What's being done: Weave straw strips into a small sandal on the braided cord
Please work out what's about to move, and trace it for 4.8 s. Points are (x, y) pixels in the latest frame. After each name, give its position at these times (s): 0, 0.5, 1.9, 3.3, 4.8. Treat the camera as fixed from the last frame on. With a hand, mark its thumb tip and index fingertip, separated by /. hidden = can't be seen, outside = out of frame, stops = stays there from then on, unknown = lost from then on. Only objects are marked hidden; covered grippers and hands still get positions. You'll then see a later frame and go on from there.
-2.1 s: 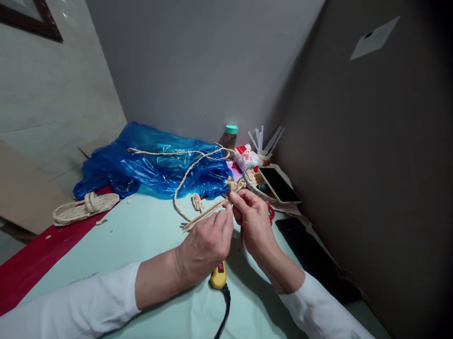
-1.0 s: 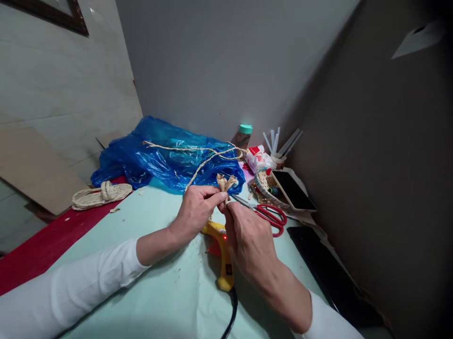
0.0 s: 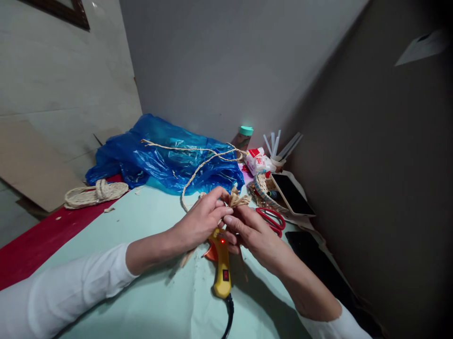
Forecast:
short braid of straw strips: (233, 202) (237, 202) (247, 199) (221, 188) (244, 202)
left hand: (236, 207)/(234, 207) (238, 210)/(238, 199) (248, 244)/(247, 246) (229, 194)/(224, 204) (232, 221)/(233, 228)
right hand: (221, 214)/(223, 219) (236, 201)/(240, 232) (242, 198)/(243, 208) (211, 230)/(215, 241) (238, 205)/(233, 210)

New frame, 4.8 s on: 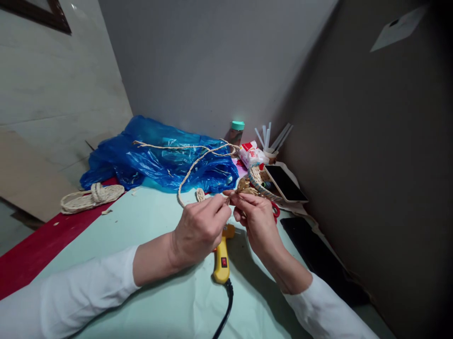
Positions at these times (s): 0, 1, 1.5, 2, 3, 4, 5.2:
short braid of straw strips: (236, 193) (217, 197) (226, 190) (220, 187) (237, 204) (228, 187) (241, 187)
left hand: (226, 211)/(227, 218) (228, 186)/(220, 191) (233, 201)/(232, 202) (222, 196)/(220, 203) (242, 215)/(242, 222) (228, 198)/(225, 190) (240, 226)/(241, 204)
right hand: (230, 195)/(227, 201) (216, 204)/(219, 223) (223, 196)/(225, 211) (226, 201)/(230, 212) (239, 184)/(236, 199) (224, 196)/(226, 209) (236, 191)/(234, 198)

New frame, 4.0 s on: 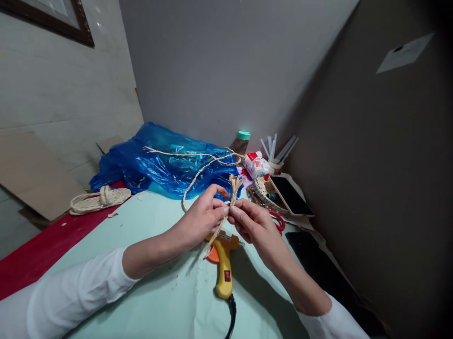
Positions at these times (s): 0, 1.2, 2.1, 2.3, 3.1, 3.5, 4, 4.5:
short braid of straw strips: (234, 198) (246, 198) (227, 192) (224, 192) (235, 199) (237, 196) (246, 195) (239, 193)
left hand: (233, 208)/(231, 200) (244, 238)/(245, 215) (230, 201)/(223, 218) (228, 203)/(228, 213) (233, 210)/(229, 204) (235, 204)/(232, 197) (229, 220)/(234, 228) (242, 208)/(239, 212)
right hand: (229, 207)/(230, 220) (242, 202)/(239, 208) (236, 212)/(234, 216) (232, 223)/(225, 230) (224, 208)/(230, 219) (233, 204)/(232, 206) (237, 202)/(241, 212) (237, 203)/(239, 204)

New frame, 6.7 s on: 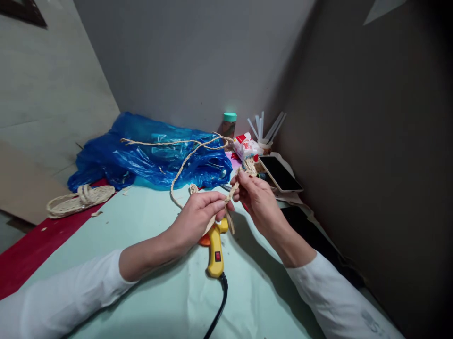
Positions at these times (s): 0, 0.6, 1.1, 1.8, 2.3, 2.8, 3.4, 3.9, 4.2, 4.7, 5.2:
short braid of straw strips: (233, 191) (218, 178) (226, 180) (229, 173) (219, 176) (221, 180) (236, 193) (236, 191) (219, 177) stops
left hand: (228, 202)/(232, 211) (217, 192)/(217, 188) (215, 196)/(216, 205) (221, 192)/(225, 197) (216, 189)/(218, 199) (216, 196)/(215, 205) (236, 205)/(235, 216) (235, 203)/(238, 213) (217, 189)/(216, 187) (217, 194)/(218, 190) (215, 204)/(218, 216)
right hand: (238, 171)/(233, 185) (214, 192)/(216, 207) (223, 188)/(221, 200) (224, 184)/(226, 190) (221, 195)/(217, 195) (208, 212)/(203, 215) (239, 169)/(236, 185) (242, 168)/(234, 183) (213, 193)/(213, 202) (216, 191)/(220, 202) (218, 191)/(221, 200)

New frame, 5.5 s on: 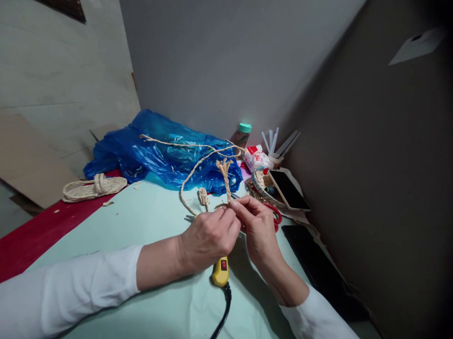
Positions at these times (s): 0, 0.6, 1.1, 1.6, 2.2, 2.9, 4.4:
short braid of straw strips: (228, 187) (229, 185) (227, 185) (225, 181) (251, 194) (247, 199) (231, 195)
left hand: (232, 221)/(232, 228) (230, 199)/(232, 207) (222, 200)/(222, 210) (225, 196)/(223, 205) (234, 210)/(231, 224) (230, 202)/(231, 214) (222, 196)/(223, 205)
right hand: (231, 201)/(233, 208) (233, 199)/(230, 204) (231, 208)/(230, 214) (222, 217)/(220, 206) (245, 189)/(238, 195) (258, 186)/(248, 195) (229, 206)/(233, 198)

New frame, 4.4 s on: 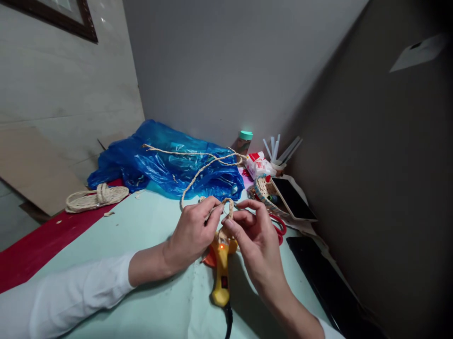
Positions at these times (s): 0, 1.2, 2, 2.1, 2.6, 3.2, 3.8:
short braid of straw strips: (231, 206) (224, 208) (225, 212) (231, 221) (240, 223) (237, 213) (234, 212)
left hand: (222, 207)/(223, 217) (213, 218)/(216, 227) (214, 221)/(215, 237) (216, 224)/(219, 238) (218, 223)/(224, 228) (220, 233)/(221, 231) (222, 235)/(218, 235)
right hand: (228, 219)/(233, 210) (225, 219)/(229, 219) (225, 221)/(223, 210) (221, 223)/(218, 217) (227, 219)/(225, 219) (225, 221)/(226, 228) (220, 229)/(223, 228)

